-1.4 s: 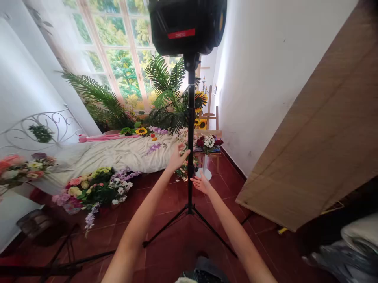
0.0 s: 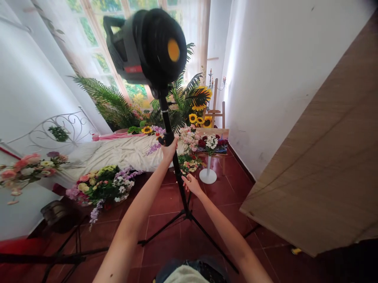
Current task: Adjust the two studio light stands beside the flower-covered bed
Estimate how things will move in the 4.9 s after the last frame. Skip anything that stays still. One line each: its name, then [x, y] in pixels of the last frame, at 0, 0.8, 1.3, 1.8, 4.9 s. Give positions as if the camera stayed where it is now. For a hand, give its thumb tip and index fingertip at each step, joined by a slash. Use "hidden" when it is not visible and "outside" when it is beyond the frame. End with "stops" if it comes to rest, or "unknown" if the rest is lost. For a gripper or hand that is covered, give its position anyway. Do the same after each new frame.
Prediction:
black LED studio light on tripod stand: [168, 130] [172, 149] [171, 153] [171, 152] hidden
black dome reflector lamp on tripod stand: [15, 258] [15, 258] [15, 258] [15, 258] outside
left hand: [178, 137]/[176, 142] [183, 159]/[180, 163] [181, 161]/[180, 164] [181, 162]/[179, 163] outside
right hand: [182, 177]/[186, 180] [181, 177]/[184, 180] [183, 177]/[182, 180] [181, 179]/[184, 182] outside

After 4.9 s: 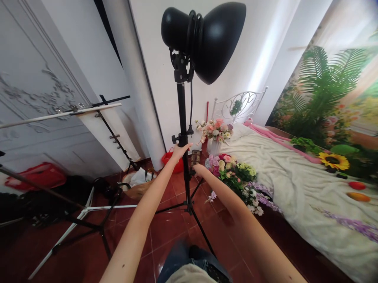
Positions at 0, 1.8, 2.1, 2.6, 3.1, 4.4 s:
black dome reflector lamp on tripod stand: [183, 130] [182, 129] [184, 130] [185, 137] [184, 152] [185, 156]
left hand: [192, 145]/[190, 150] [188, 143]/[186, 145] [188, 143]/[187, 145] [188, 149]/[187, 151] [189, 163]/[188, 163] [190, 167]/[189, 168]

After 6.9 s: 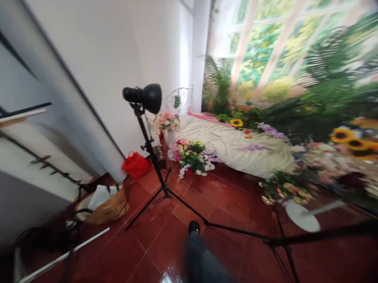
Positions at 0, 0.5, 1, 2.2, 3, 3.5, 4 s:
black LED studio light on tripod stand: [346, 231] [346, 231] outside outside outside outside outside

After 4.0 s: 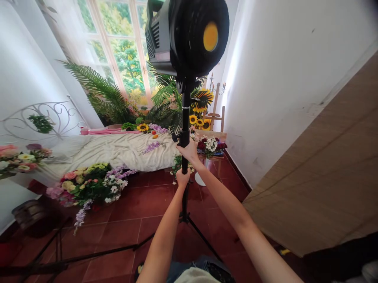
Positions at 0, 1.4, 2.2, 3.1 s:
black LED studio light on tripod stand: [185, 126] [183, 137] stops

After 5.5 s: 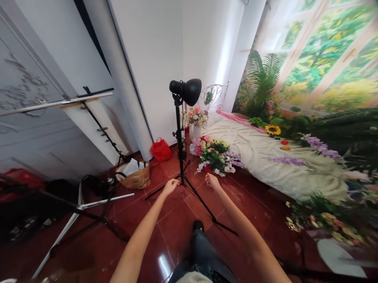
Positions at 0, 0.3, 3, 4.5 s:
black dome reflector lamp on tripod stand: [179, 132] [179, 132] [177, 126] [175, 98]
left hand: [179, 182]/[179, 183] [175, 148]/[173, 145] [180, 130]/[178, 131] [182, 133]/[182, 137]
right hand: [208, 174]/[206, 178] [190, 148]/[190, 148] [183, 137]/[182, 138] [172, 105]/[173, 106]

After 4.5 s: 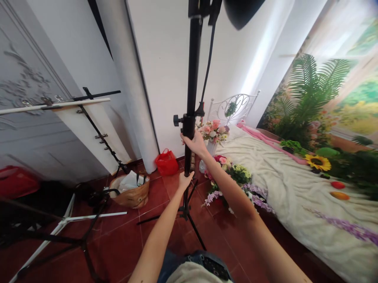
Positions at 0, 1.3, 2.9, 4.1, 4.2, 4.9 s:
black dome reflector lamp on tripod stand: [190, 118] [188, 136] stops
left hand: [193, 172]/[191, 177] [194, 172]/[192, 176] [194, 174]/[192, 177] [192, 174]/[191, 177] [191, 174]/[191, 176] [193, 191]/[190, 183]
right hand: [182, 136]/[183, 135] [194, 175]/[194, 175] [193, 173]/[195, 181] [190, 174]/[191, 173] [189, 172]/[190, 171] unknown

